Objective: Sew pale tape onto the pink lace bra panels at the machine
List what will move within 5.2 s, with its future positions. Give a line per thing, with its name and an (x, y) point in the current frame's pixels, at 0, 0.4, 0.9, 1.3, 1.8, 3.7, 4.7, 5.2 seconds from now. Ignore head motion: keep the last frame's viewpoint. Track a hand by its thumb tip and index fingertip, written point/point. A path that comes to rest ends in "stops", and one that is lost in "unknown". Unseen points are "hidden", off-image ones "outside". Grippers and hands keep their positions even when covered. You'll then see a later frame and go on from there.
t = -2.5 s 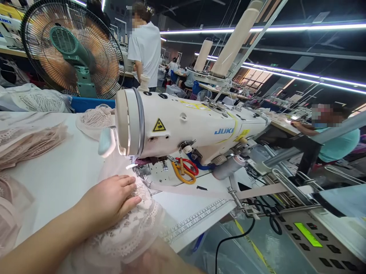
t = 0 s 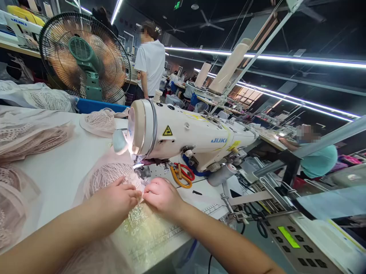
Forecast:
pink lace bra panel: (112, 190) (107, 199) (106, 206) (104, 209) (103, 211) (127, 199) (118, 211) (123, 207)
short pale tape strip: (192, 198) (190, 197) (189, 198) (189, 198) (190, 199) (181, 193) (178, 192) (185, 193)
left hand: (125, 208)/(140, 207) (128, 198)/(139, 194) (122, 187)/(134, 183) (116, 178)/(132, 176) (119, 177)/(127, 177) (121, 192)/(125, 196) (134, 186)/(134, 173) (133, 184)/(133, 178)
right hand: (144, 197)/(146, 200) (141, 188)/(143, 190) (144, 184)/(138, 182) (146, 186)/(139, 183) (150, 200)/(144, 199) (136, 216)/(137, 216) (144, 202)/(142, 203) (142, 195)/(142, 199)

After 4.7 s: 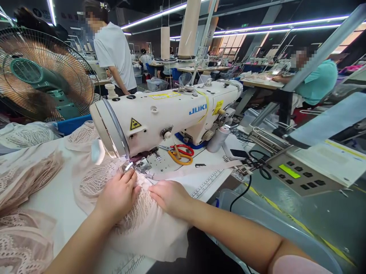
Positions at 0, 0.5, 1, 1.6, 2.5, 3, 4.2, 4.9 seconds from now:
pink lace bra panel: (132, 212) (134, 207) (135, 199) (132, 193) (125, 190) (129, 196) (115, 173) (108, 164)
short pale tape strip: (180, 174) (187, 172) (187, 172) stops
left hand: (138, 185)/(135, 173) (136, 184)/(136, 178) (138, 207)/(135, 181) (131, 190)/(122, 172) (122, 179)/(107, 162) (132, 182)/(128, 174) (132, 192)/(143, 187) (134, 193)/(141, 186)
right hand: (152, 195)/(151, 196) (147, 190)/(150, 192) (150, 190)/(151, 191) (150, 191)/(145, 184) (144, 192)/(144, 186) (148, 197)/(147, 189) (155, 195)/(151, 187) (152, 191)/(143, 178)

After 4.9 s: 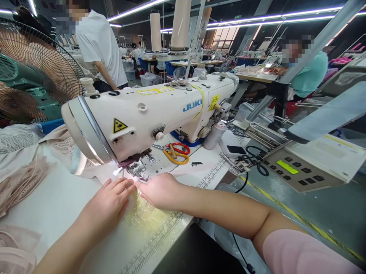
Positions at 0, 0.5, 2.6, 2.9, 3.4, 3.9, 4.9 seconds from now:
pink lace bra panel: (97, 169) (94, 167) (83, 159) stops
orange-handled scissors: (175, 155) (175, 155) (177, 155) (192, 164) (176, 183) (165, 190) (167, 182)
short pale tape strip: (186, 173) (185, 173) (149, 182) (160, 184) (163, 184) (162, 185) (165, 190)
left hand: (127, 199)/(135, 190) (129, 195)/(132, 183) (169, 190)/(170, 185) (187, 204)/(189, 197) (192, 208)/(195, 201) (191, 213)/(196, 205) (198, 212)/(198, 207)
right hand: (147, 195)/(137, 181) (149, 197)/(136, 179) (175, 157)/(179, 153) (191, 175)/(198, 165) (184, 190)/(191, 172) (169, 200)/(179, 180) (172, 185)/(176, 173)

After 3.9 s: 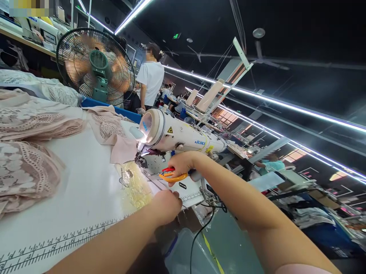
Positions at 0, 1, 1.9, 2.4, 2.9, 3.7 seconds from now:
pink lace bra panel: (114, 135) (114, 135) (114, 135) (111, 127) (108, 126) (105, 120)
orange-handled scissors: (170, 177) (169, 176) (172, 169) stops
short pale tape strip: (157, 182) (157, 186) (156, 179) (162, 182) (163, 177) (161, 177)
right hand: (168, 185)/(179, 177) (171, 180)/(176, 174) (164, 178)/(161, 176) (176, 177)/(171, 177) stops

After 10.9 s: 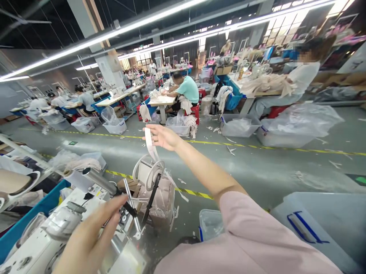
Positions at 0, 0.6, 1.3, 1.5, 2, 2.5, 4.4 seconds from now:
long pale tape strip: (150, 143) (147, 141) (144, 147) (145, 145) (177, 129) (158, 128) (125, 165)
left hand: (117, 205)/(119, 193) (153, 153)/(152, 158) (148, 162)/(149, 166) (146, 164)/(147, 168) (140, 169)/(141, 176) (126, 156)/(150, 159) outside/(40, 270)
right hand: (152, 126)/(146, 127) (153, 124)/(143, 125) (152, 121)/(140, 130) (154, 119)/(143, 126) (210, 74)/(204, 79) (155, 170)/(157, 176) (159, 129)/(158, 132)

